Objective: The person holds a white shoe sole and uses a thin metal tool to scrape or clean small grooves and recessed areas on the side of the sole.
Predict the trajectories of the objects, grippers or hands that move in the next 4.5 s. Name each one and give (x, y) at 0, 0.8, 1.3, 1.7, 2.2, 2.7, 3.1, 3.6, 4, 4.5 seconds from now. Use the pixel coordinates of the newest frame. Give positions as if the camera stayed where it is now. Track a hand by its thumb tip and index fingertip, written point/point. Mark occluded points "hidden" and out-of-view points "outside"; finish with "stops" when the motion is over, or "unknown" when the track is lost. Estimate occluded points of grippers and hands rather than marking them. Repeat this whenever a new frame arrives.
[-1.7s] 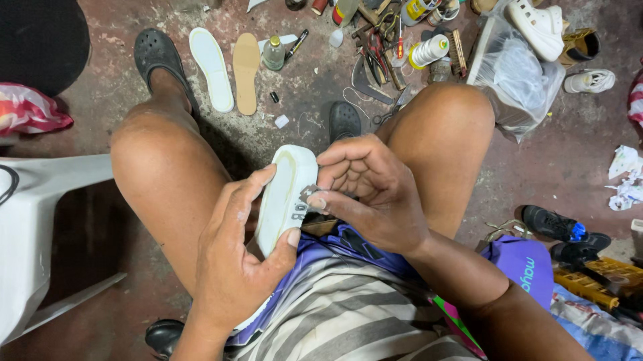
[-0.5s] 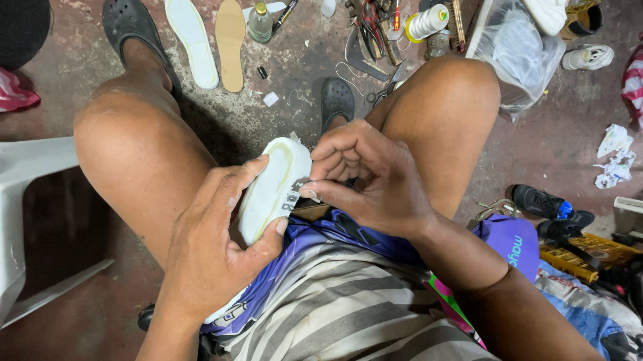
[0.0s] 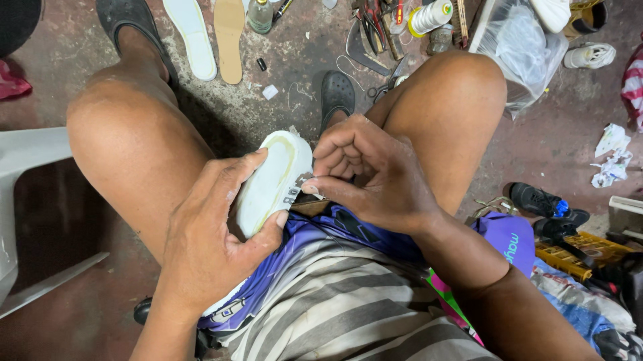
white shoe sole: (259, 209) (261, 209) (271, 213) (319, 213) (319, 216) (320, 225) (316, 228) (316, 217) (306, 212) (302, 209)
thin metal razor blade: (304, 182) (305, 185) (330, 161) (312, 110) (306, 123) (296, 135) (290, 137) (300, 137) (367, 111) (345, 179)
left hand: (282, 215)/(259, 153) (281, 216)/(260, 155) (282, 228)/(273, 163) (315, 224)/(302, 175) (306, 214)/(299, 205) (301, 219)/(290, 216) (292, 222)/(286, 216) (308, 233)/(294, 174) (322, 218)/(297, 138) (327, 214)/(305, 136)
right hand: (307, 183)/(320, 157) (309, 189)/(322, 161) (334, 164)/(355, 135) (314, 116)/(334, 101) (305, 131)/(325, 115) (293, 141)/(312, 127) (291, 148)/(309, 127) (302, 142)/(324, 121) (371, 117)/(385, 77) (352, 190)/(362, 160)

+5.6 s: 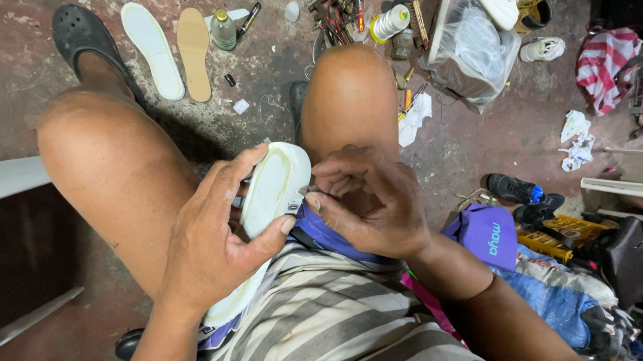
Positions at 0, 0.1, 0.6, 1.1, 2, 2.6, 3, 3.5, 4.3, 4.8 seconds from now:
left hand: (290, 220)/(259, 146) (290, 221)/(259, 147) (290, 221)/(258, 150) (289, 221)/(257, 151) (291, 224)/(267, 155) (292, 221)/(268, 157) (292, 222)/(267, 156) (296, 220)/(263, 154) (292, 226)/(258, 156) (291, 222)/(270, 152)
right hand: (312, 197)/(321, 167) (314, 196)/(321, 166) (312, 198)/(318, 171) (312, 200)/(317, 171) (315, 201)/(312, 173) (317, 203)/(314, 176) (317, 200)/(316, 179) (314, 202)/(320, 180) (312, 202)/(325, 192) (326, 195)/(341, 183)

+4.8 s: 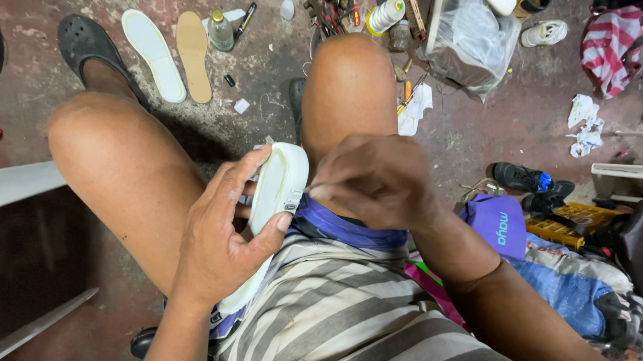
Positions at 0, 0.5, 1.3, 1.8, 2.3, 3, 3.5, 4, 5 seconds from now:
white shoe sole: (265, 216) (305, 208) (303, 220) (292, 216) (267, 175) (286, 157) stops
thin metal razor blade: (309, 189) (296, 111) (281, 125) (279, 106) (358, 124) (337, 139) (338, 140) stops
left hand: (289, 217)/(265, 149) (308, 215)/(290, 156) (289, 221)/(280, 216) (313, 255)/(280, 181) (267, 200)/(274, 121) (280, 177)/(296, 102) (281, 179)/(298, 103) (281, 181)/(295, 106) (289, 182)/(296, 99)
right hand: (320, 188)/(334, 175) (298, 120)/(310, 96) (281, 134)/(293, 110) (285, 113)/(293, 89) (365, 134)/(376, 103) (341, 151)/(354, 113) (343, 153)/(353, 117) (347, 146)/(353, 114) (340, 145)/(364, 116)

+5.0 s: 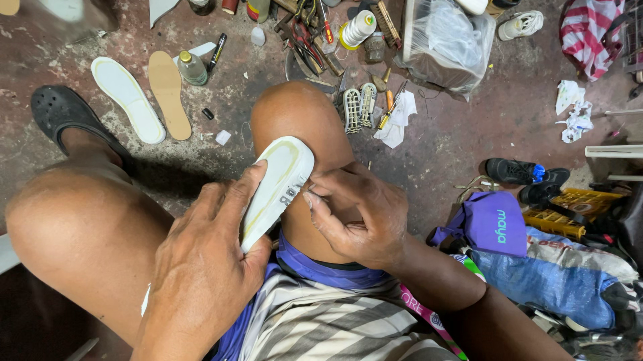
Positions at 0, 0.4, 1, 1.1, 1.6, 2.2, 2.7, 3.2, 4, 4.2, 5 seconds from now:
white shoe sole: (257, 218) (257, 216) (257, 216) (257, 216) (256, 215) (254, 214) (253, 212) (247, 214) (238, 212) stops
thin metal razor blade: (306, 190) (306, 188) (306, 187) (307, 188) (303, 187) (303, 183) (301, 182) (301, 182) (296, 182) stops
left hand: (262, 238)/(257, 155) (262, 237)/(256, 155) (264, 238)/(257, 156) (265, 237)/(256, 159) (264, 235)/(255, 159) (261, 235)/(255, 158) (261, 236)/(254, 158) (254, 231)/(252, 162) (238, 234)/(250, 165) stops
right hand: (308, 194)/(325, 171) (307, 195)/(322, 170) (307, 195)/(325, 173) (306, 194)/(324, 170) (304, 193)/(316, 172) (306, 190)/(319, 168) (309, 191)/(317, 161) (305, 191)/(314, 160) (302, 191)/(302, 163) (299, 192)/(297, 162) (296, 190)/(295, 163)

